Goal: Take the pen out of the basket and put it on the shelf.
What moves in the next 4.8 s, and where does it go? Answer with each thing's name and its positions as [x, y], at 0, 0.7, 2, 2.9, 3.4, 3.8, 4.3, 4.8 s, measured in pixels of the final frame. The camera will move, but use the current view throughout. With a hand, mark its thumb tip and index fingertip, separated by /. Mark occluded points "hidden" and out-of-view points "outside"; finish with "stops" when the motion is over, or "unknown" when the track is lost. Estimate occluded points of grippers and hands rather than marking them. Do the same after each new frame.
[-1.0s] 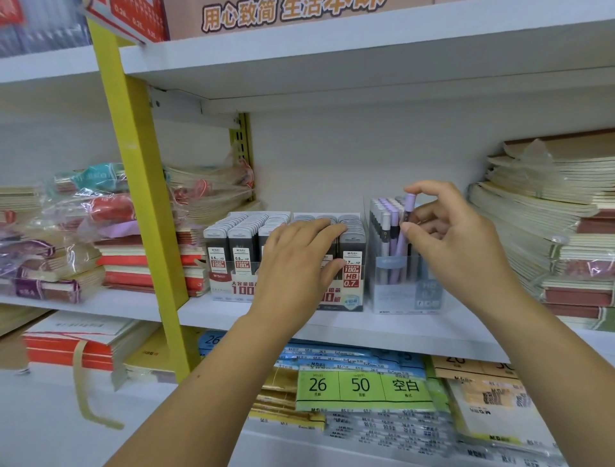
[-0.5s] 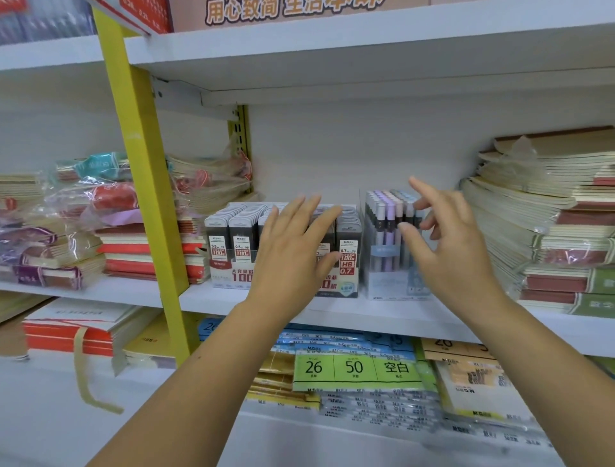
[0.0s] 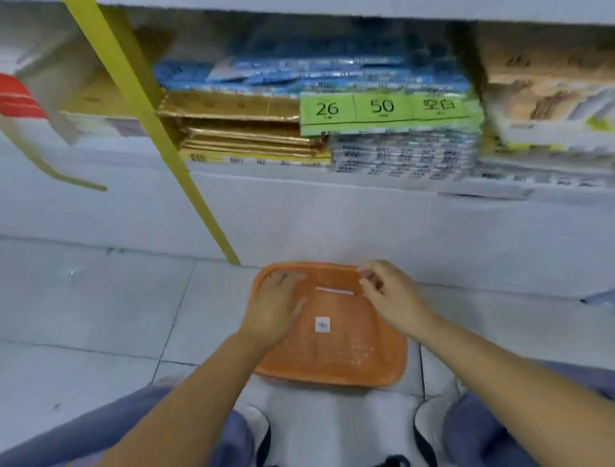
pale pink pen: [335, 291] [335, 301] hidden outside outside outside stops
left hand: [301, 299]/[302, 276] [295, 348]/[289, 319] outside outside outside outside outside outside
right hand: [363, 279]/[357, 272] [351, 312]/[353, 302] unknown

